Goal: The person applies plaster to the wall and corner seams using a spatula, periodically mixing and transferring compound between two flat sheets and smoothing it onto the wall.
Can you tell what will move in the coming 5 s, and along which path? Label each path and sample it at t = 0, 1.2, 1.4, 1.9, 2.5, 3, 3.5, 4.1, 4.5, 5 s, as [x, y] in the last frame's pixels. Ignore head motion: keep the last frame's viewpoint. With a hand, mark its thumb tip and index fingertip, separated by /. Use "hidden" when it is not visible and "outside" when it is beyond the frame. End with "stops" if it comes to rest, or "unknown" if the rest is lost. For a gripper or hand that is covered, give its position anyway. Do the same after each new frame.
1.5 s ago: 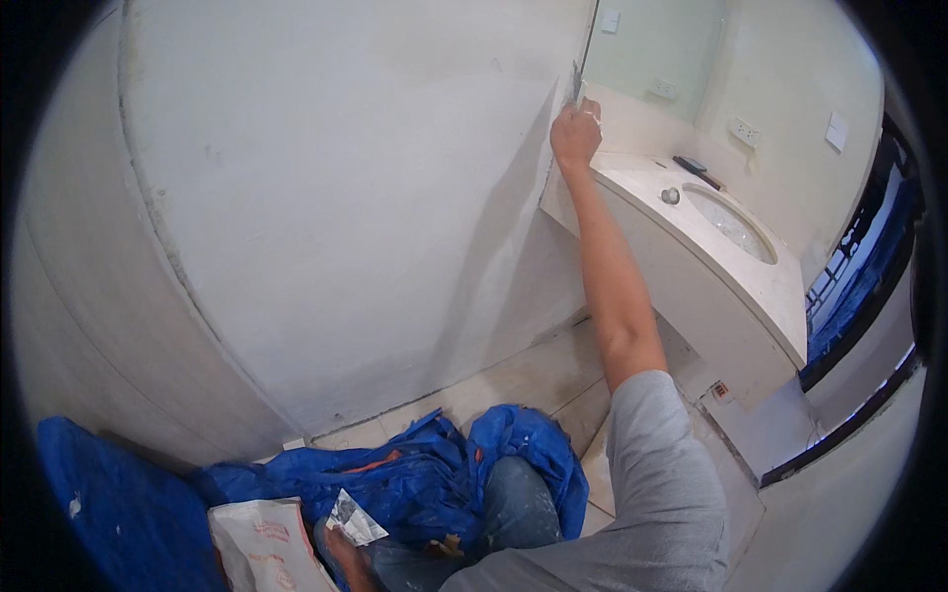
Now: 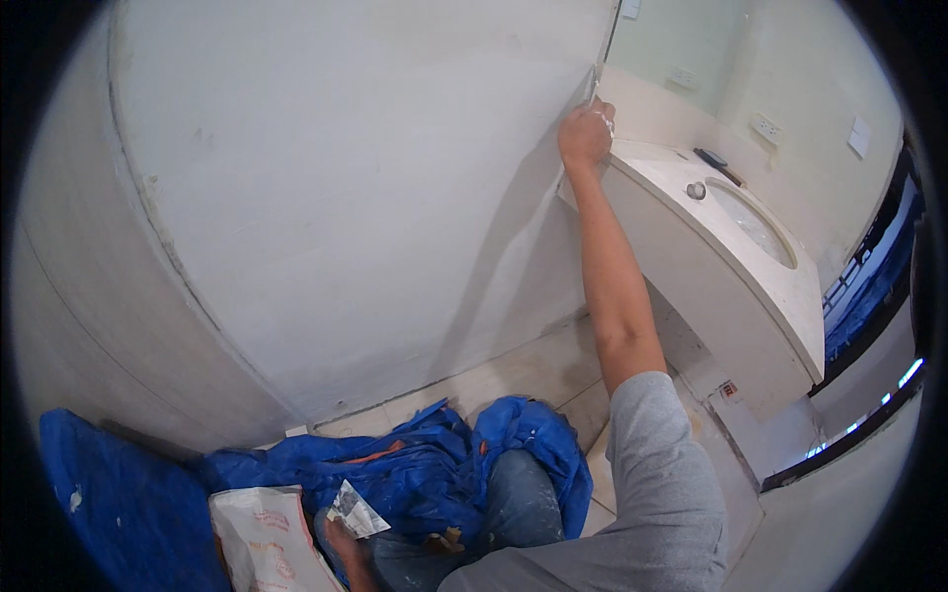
metal putty scraper with cream grip: [592, 86] [540, 67] [396, 89] [596, 123] [541, 116] [578, 152] [451, 116] [579, 166] [566, 158] [573, 182]
right hand: [583, 104]/[591, 103] [530, 88]/[536, 81] [418, 117]/[414, 89] [585, 137]/[592, 136] [531, 142]/[546, 123] [563, 164]/[572, 161] [452, 149]/[464, 122] [569, 178]/[576, 171] [551, 177]/[568, 164] [561, 194]/[570, 191]

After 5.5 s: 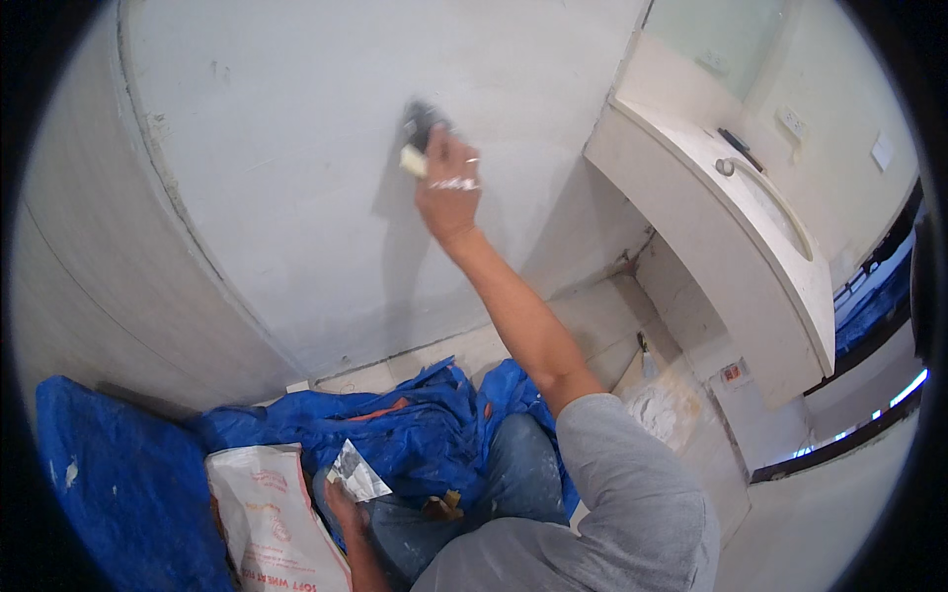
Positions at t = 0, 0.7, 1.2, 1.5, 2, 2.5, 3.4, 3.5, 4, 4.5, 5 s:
metal putty scraper with cream grip: [422, 138] [572, 167] [562, 188] [574, 173] [374, 229] [440, 486] [470, 504] [463, 515] [477, 410] [580, 173] [568, 150]
metal putty scraper with cream grip: [357, 474] [355, 479] [354, 477] [357, 475] [356, 475] [395, 445] [420, 510] [419, 511] [347, 463] [335, 472] [337, 475]
left hand: [336, 481]/[336, 468] [333, 485]/[335, 474] [335, 483]/[336, 470] [336, 482]/[337, 469] [336, 480]/[337, 467] [374, 459]/[378, 441] [397, 492]/[405, 473] [404, 492]/[415, 474] [323, 466]/[330, 453] [314, 477]/[307, 470] [315, 478]/[317, 475]
right hand: [432, 165]/[440, 129] [560, 178]/[571, 167] [544, 196]/[558, 179] [555, 182]/[568, 172] [394, 254]/[392, 224] [444, 490]/[432, 485] [501, 485]/[465, 514] [494, 494]/[459, 525] [502, 403]/[483, 404] [573, 182]/[579, 177] [565, 170]/[575, 157]

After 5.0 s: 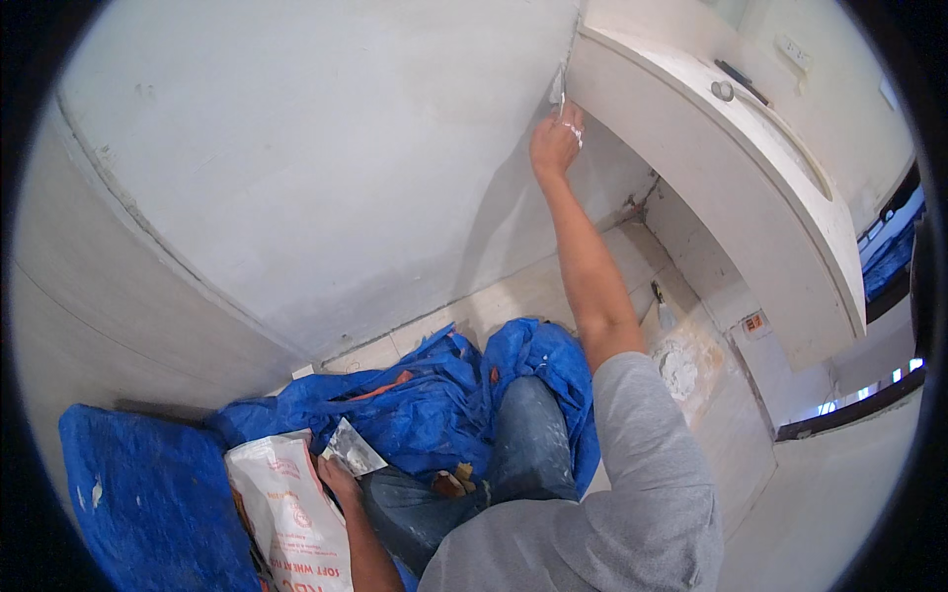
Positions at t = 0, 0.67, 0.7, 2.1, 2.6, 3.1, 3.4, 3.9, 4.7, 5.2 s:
metal putty scraper with cream grip: [558, 92] [424, 121] [406, 135] [575, 144] [498, 174] [423, 161] [502, 203] [505, 216] [493, 223] [429, 196]
right hand: [557, 114]/[567, 98] [438, 149]/[445, 114] [431, 162]/[432, 124] [565, 150]/[575, 142] [501, 183]/[510, 159] [430, 191]/[438, 154] [493, 216]/[495, 203] [514, 206]/[509, 206] [503, 213]/[496, 211] [435, 210]/[447, 190]

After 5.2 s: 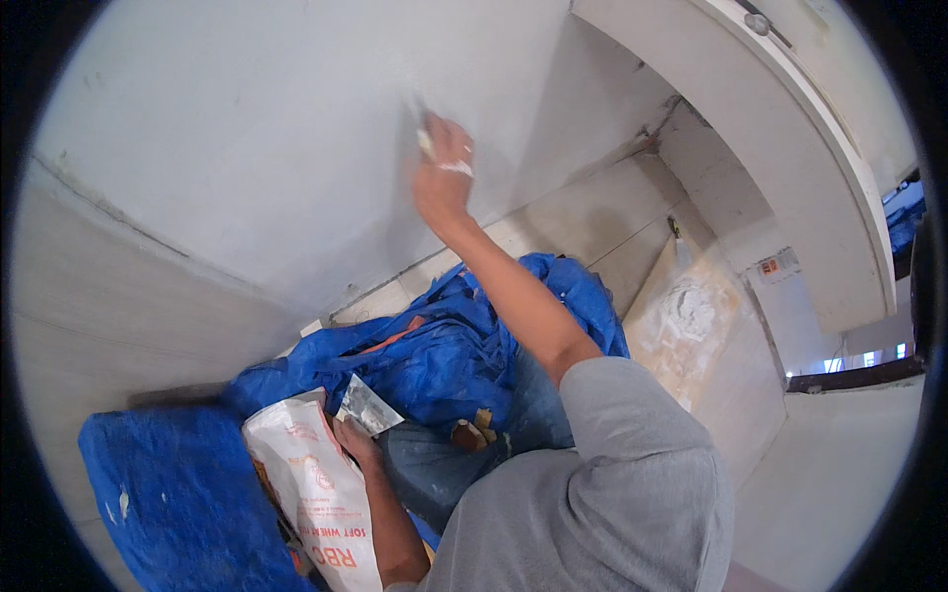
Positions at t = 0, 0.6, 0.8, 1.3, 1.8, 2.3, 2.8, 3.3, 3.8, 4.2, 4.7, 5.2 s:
metal putty scraper with cream grip: [424, 129] [483, 117] [390, 44] [473, 180] [359, 76] [467, 190] [453, 194] [357, 68] [433, 204] [347, 98] [441, 363] [477, 348]
metal putty scraper with cream grip: [366, 407] [370, 407] [369, 405] [368, 406] [368, 407] [374, 399] [371, 404] [372, 402] [374, 403] [370, 399] [405, 381] [418, 423]
left hand: [347, 417]/[347, 410] [345, 420]/[345, 413] [348, 415]/[345, 407] [347, 417]/[348, 408] [345, 416]/[345, 407] [352, 411]/[357, 406] [350, 412]/[355, 407] [349, 415]/[353, 407] [353, 412]/[346, 408] [352, 411]/[350, 403] [380, 398]/[381, 383] [385, 433]/[392, 410]
right hand: [431, 143]/[443, 120] [456, 116]/[464, 126] [384, 74]/[427, 56] [482, 173]/[476, 173] [380, 105]/[393, 70] [474, 180]/[467, 182] [464, 183]/[454, 185] [340, 108]/[380, 76] [445, 192]/[435, 194] [339, 124]/[369, 113] [449, 371]/[438, 358] [487, 353]/[468, 341]

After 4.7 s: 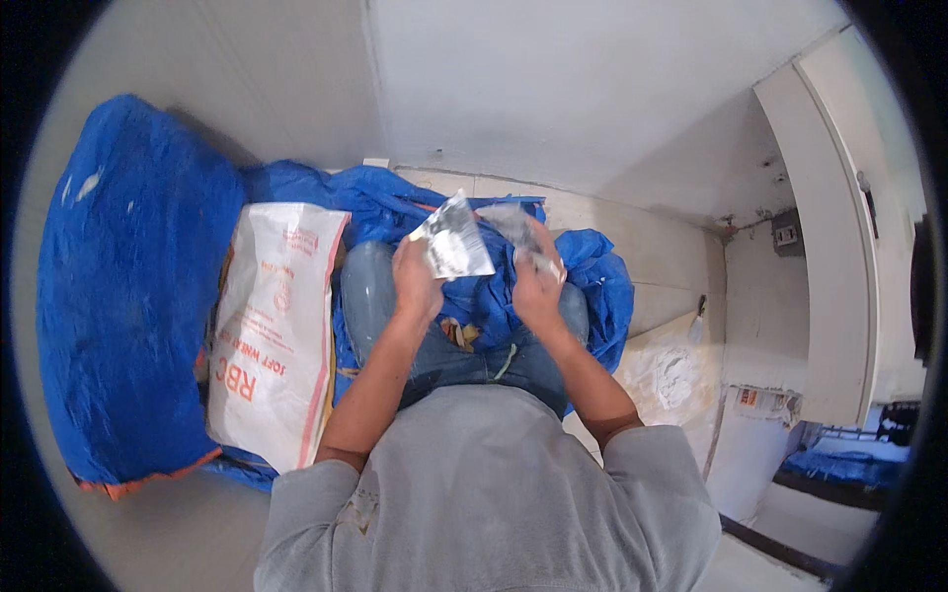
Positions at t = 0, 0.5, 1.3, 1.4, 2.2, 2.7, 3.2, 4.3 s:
metal putty scraper with cream grip: [514, 232] [548, 241] [499, 297] [497, 304] [492, 289] [483, 294] [514, 18] hidden
metal putty scraper with cream grip: [452, 240] [455, 270] [446, 281] [444, 288] [439, 276] [403, 242] [393, 246] [392, 249]
left hand: [419, 240]/[429, 229] [421, 259]/[441, 244] [420, 251]/[434, 242] [429, 257]/[439, 241] [419, 254]/[409, 233] [372, 231]/[387, 223] [369, 249]/[372, 243] [367, 255]/[367, 249]
right hand: [516, 242]/[513, 227] [554, 251]/[545, 231] [547, 307]/[504, 302] [551, 314]/[503, 312] [534, 298]/[485, 293] [517, 290]/[484, 283] [546, 30]/[538, 17] unknown

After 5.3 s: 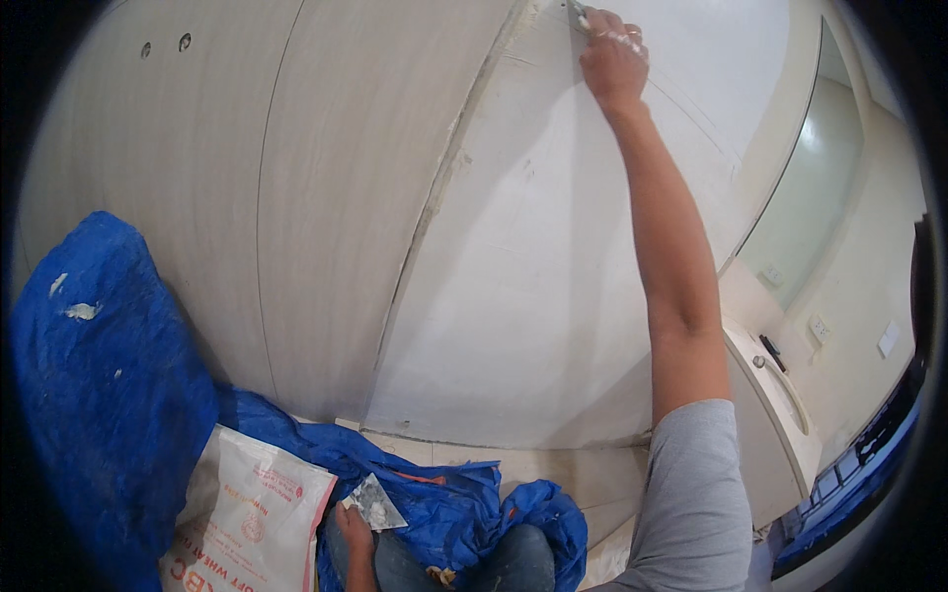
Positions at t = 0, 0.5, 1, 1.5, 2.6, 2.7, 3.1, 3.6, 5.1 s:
metal putty scraper with cream grip: [581, 16] [574, 19] [560, 20] [631, 26] [526, 21] [527, 22] [525, 29] hidden [502, 89]
right hand: [587, 42]/[580, 16] [588, 41]/[574, 15] [595, 24]/[570, 10] [662, 43]/[637, 19] [560, 21]/[527, 5] [559, 22]/[526, 6] [559, 25]/[528, 12] [591, 7]/outside [524, 101]/[482, 91]

